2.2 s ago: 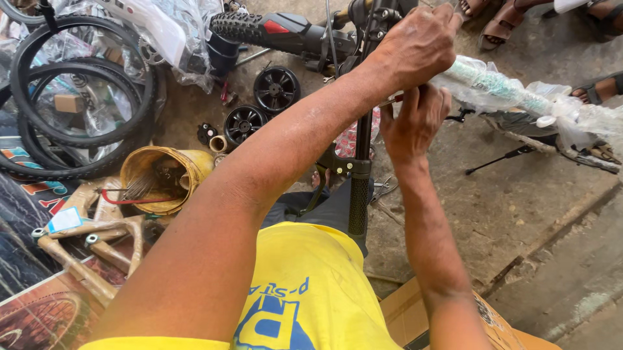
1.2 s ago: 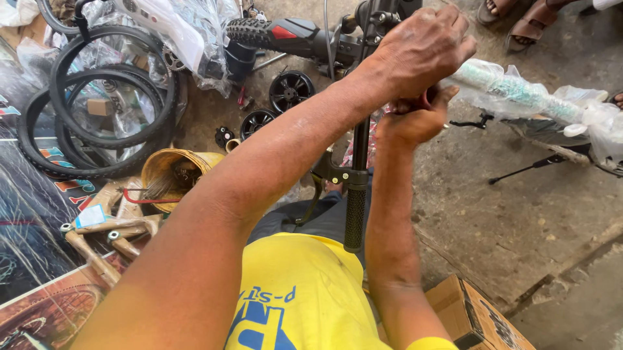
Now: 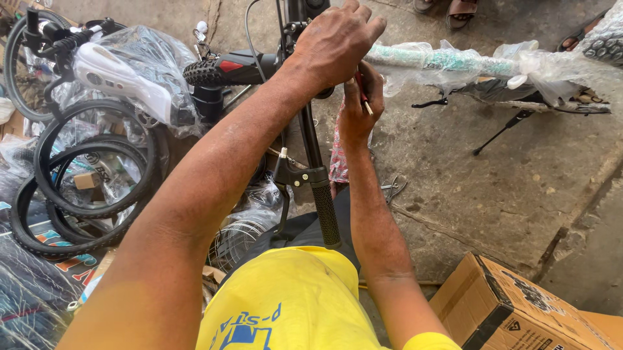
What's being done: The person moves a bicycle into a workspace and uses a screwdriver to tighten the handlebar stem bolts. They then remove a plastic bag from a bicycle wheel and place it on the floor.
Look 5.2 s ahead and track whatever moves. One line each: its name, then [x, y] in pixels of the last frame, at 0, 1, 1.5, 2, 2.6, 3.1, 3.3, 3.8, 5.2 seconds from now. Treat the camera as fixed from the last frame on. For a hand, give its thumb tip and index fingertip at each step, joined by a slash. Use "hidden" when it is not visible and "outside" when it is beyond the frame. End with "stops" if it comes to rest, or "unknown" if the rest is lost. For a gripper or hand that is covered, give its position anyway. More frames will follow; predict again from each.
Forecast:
black bicycle with plastic-wrapped frame: [355, 53] [352, 53] [353, 58] [353, 58] [353, 58] [353, 58] [353, 58] [353, 58] [349, 67]
small red-handled screwdriver tool: [364, 100] [343, 103] hidden hidden hidden hidden hidden hidden [353, 119]
left hand: [358, 47]/[375, 19] [370, 39]/[369, 32] [363, 84]/[359, 63] [375, 82]/[355, 77] [369, 71]/[381, 100] [391, 77]/[356, 78] [403, 90]/[363, 86] [397, 85]/[356, 90] [321, 120]/[300, 104]
right hand: [350, 76]/[356, 63] [364, 74]/[357, 63] [364, 85]/[355, 78] [376, 83]/[377, 79] [376, 69]/[375, 77] [356, 57]/[346, 73] [367, 56]/[354, 71] [368, 57]/[361, 70] [346, 100]/[349, 108]

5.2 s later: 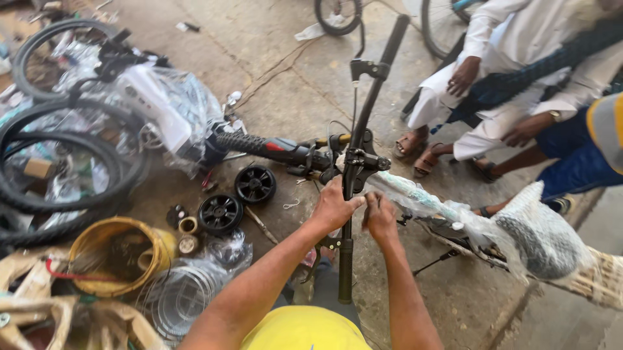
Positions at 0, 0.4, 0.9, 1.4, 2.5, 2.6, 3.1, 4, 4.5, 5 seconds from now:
black bicycle with plastic-wrapped frame: [375, 177] [387, 173] [437, 179] [440, 190] [454, 194] stops
small red-handled screwdriver tool: [368, 209] hidden hidden hidden [315, 201] [310, 188] [278, 130] [240, 13] outside outside
left hand: [361, 201]/[347, 186] [381, 195]/[368, 184] [435, 199]/[420, 184] [426, 194]/[422, 179] [345, 146]/[345, 143] [309, 131]/[309, 134] [258, 128]/[258, 131] [235, 5]/[234, 19] outside outside
right hand: [369, 196]/[366, 201] [362, 233]/[365, 237] [413, 235]/[410, 241] [403, 213]/[396, 214] [330, 181]/[321, 184] [322, 166]/[313, 169] [283, 104]/[276, 112] [248, 2]/[247, 10] outside outside

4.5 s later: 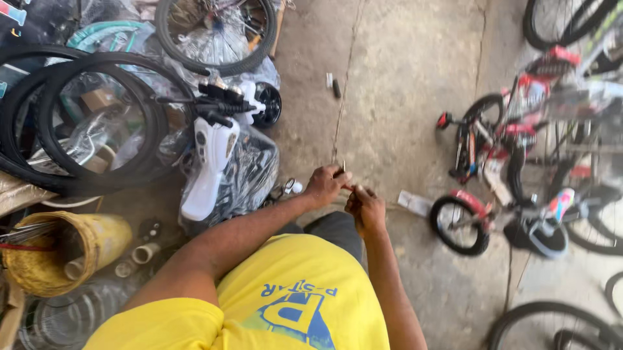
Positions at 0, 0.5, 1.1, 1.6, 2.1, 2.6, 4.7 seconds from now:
small red-handled screwdriver tool: [347, 185] [417, 94] outside outside outside outside outside
left hand: [349, 172]/[340, 177] [417, 87]/[410, 95] outside outside outside outside outside
right hand: [361, 182]/[355, 185] [424, 99]/[416, 107] outside/[413, 3] outside outside outside outside

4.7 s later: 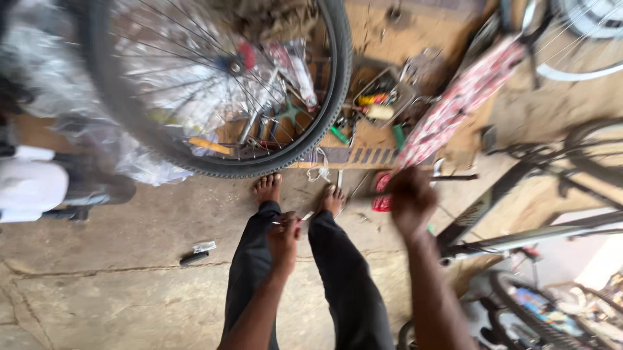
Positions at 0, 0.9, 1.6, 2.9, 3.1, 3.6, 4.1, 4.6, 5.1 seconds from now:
small red-handled screwdriver tool: [292, 222] hidden outside outside outside outside outside outside [307, 220]
large double open-ended wrench: [428, 181] outside outside outside outside outside outside outside [298, 229]
left hand: [298, 222]/[301, 221] outside outside outside outside outside outside [278, 348]/[295, 341] [285, 198]/[299, 194]
right hand: [413, 187]/[399, 188] outside outside outside outside outside outside outside [434, 90]/[428, 106]

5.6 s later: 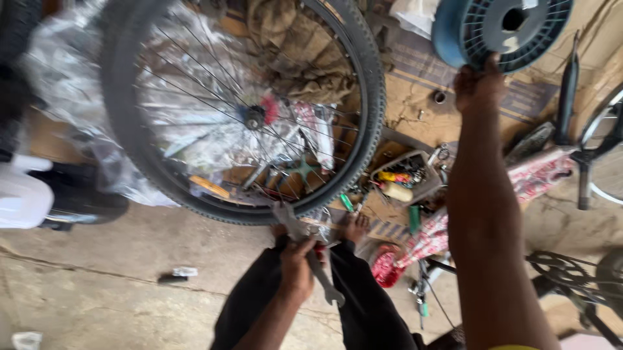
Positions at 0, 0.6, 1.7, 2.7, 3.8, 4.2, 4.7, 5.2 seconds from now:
small red-handled screwdriver tool: [319, 249] hidden outside hidden hidden hidden hidden outside
large double open-ended wrench: [309, 255] outside outside hidden hidden hidden hidden hidden
blue plastic spool: [506, 23] outside outside hidden hidden hidden hidden hidden
left hand: [309, 236]/[311, 237] outside outside unknown
right hand: [498, 50]/[479, 59] [420, 301]/[426, 304] outside unknown

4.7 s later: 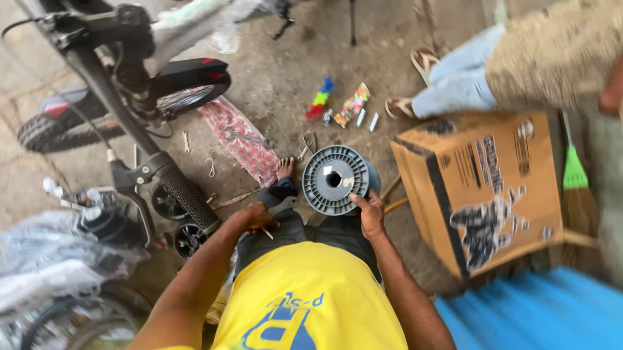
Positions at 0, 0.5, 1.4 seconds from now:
small red-handled screwdriver tool: [265, 231] [276, 185] [289, 133]
large double open-ended wrench: [283, 225] [299, 259] [284, 126]
blue plastic spool: [338, 180] [324, 206] [323, 197]
left hand: [279, 225]/[263, 228] [304, 271]/[301, 277] [290, 128]/[285, 128]
right hand: [352, 195]/[354, 186] [346, 214]/[342, 204] [312, 179]/[314, 179]

